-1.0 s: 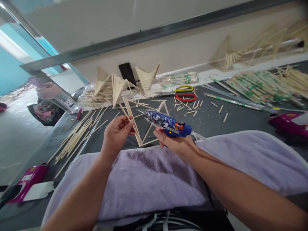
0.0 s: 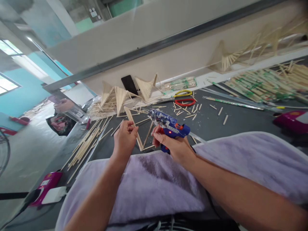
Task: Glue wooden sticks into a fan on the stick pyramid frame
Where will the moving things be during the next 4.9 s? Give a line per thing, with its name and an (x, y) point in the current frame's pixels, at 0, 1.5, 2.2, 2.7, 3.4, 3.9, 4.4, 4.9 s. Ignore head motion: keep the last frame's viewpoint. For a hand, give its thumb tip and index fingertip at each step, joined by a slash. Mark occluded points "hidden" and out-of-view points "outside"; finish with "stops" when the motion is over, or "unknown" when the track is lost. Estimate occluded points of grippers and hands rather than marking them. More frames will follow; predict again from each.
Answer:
blue hot glue gun: (169, 124) (178, 114) (185, 115) (184, 117) stops
thin wooden stick: hidden hidden hidden (78, 139) (105, 133) (109, 136) (111, 141) (124, 138)
left hand: (136, 128)/(133, 124) (73, 153)/(73, 152) (86, 152)/(78, 154) (82, 143)/(82, 144) (105, 127)/(107, 128) (108, 129)/(110, 131) (110, 137)/(116, 137) (124, 138)/(125, 133)
right hand: (155, 133)/(156, 134) (163, 128)/(168, 126) (166, 124)/(170, 124) unknown

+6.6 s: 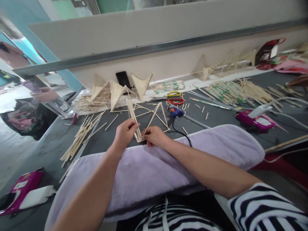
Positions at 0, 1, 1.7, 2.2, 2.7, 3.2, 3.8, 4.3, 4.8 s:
thin wooden stick: hidden hidden hidden hidden hidden hidden hidden (86, 124) (126, 138)
thin wooden stick: hidden hidden hidden hidden (108, 123) (110, 119) (112, 122) (91, 136) (91, 136)
left hand: (138, 125)/(137, 129) (138, 125)/(132, 118) (136, 130)/(132, 116) (79, 138)/(75, 136) (75, 138)/(76, 140) (120, 127)/(116, 128) (109, 133)/(110, 133) (86, 117)/(84, 116) (107, 117)/(108, 122)
right hand: (142, 138)/(142, 138) (142, 137)/(142, 136) (141, 138)/(142, 137) (142, 138)/(142, 137) (143, 138)/(142, 137) (143, 138)/(142, 137) (143, 137)/(142, 137) (141, 136)/(145, 137) (138, 140)/(134, 143)

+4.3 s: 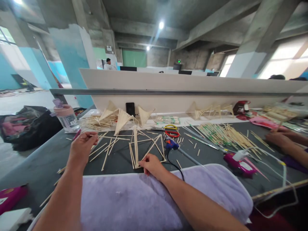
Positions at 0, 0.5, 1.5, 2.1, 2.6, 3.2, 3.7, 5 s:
thin wooden stick: (96, 142) (128, 162) (127, 148) (130, 148) (136, 144) (138, 146) (140, 143) (141, 143)
left hand: (99, 136)/(97, 135) (116, 140)/(116, 144) (132, 149)/(132, 152) (134, 148)/(133, 151) (139, 155)/(139, 155) stops
right hand: (139, 162)/(142, 164) (138, 165)/(132, 169) (136, 166)/(137, 170) (135, 170)/(139, 171) (137, 166)/(140, 170) (144, 162)/(141, 162) (140, 164)/(139, 164) (141, 165)/(139, 163)

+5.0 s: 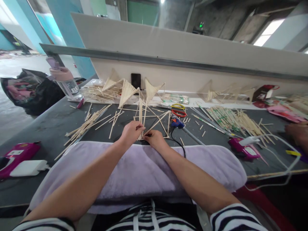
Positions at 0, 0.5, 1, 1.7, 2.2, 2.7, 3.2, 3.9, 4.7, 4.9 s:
left hand: (143, 128)/(143, 129) (141, 128)/(139, 120) (143, 127)/(140, 125) (145, 128)/(143, 128) (145, 128)/(143, 131) stops
right hand: (144, 137)/(142, 136) (143, 137)/(142, 136) (143, 137)/(142, 136) (143, 138)/(141, 136) (143, 138)/(141, 136) (143, 138)/(141, 136) (143, 138)/(142, 136) (145, 139)/(142, 136) (150, 142)/(145, 141) (165, 129)/(158, 127)

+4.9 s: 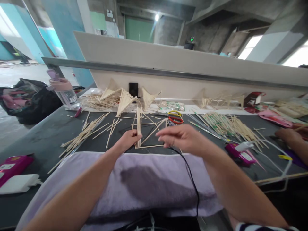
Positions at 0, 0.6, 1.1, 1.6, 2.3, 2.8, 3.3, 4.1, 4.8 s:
left hand: (143, 136)/(140, 139) (142, 135)/(140, 138) (142, 135)/(140, 138) (141, 136)/(141, 137) (143, 135)/(142, 133) (143, 136)/(142, 135) (141, 142)/(142, 138) stops
right hand: (163, 138)/(156, 136) (155, 111)/(149, 108) (149, 117)/(142, 110) (148, 113)/(146, 115) (147, 111)/(148, 114) (147, 111)/(148, 115) (147, 111)/(148, 116) (147, 112)/(147, 111) (151, 108)/(152, 108)

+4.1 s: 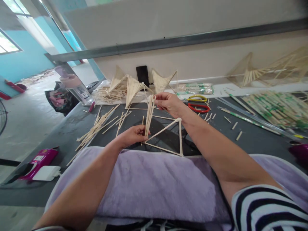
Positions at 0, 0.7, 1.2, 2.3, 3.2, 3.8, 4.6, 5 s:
right hand: (153, 101)/(155, 100) (158, 95)/(161, 96) (155, 96)/(159, 97) (155, 99)/(154, 97) (154, 99)/(156, 100) (154, 101)/(157, 103) stops

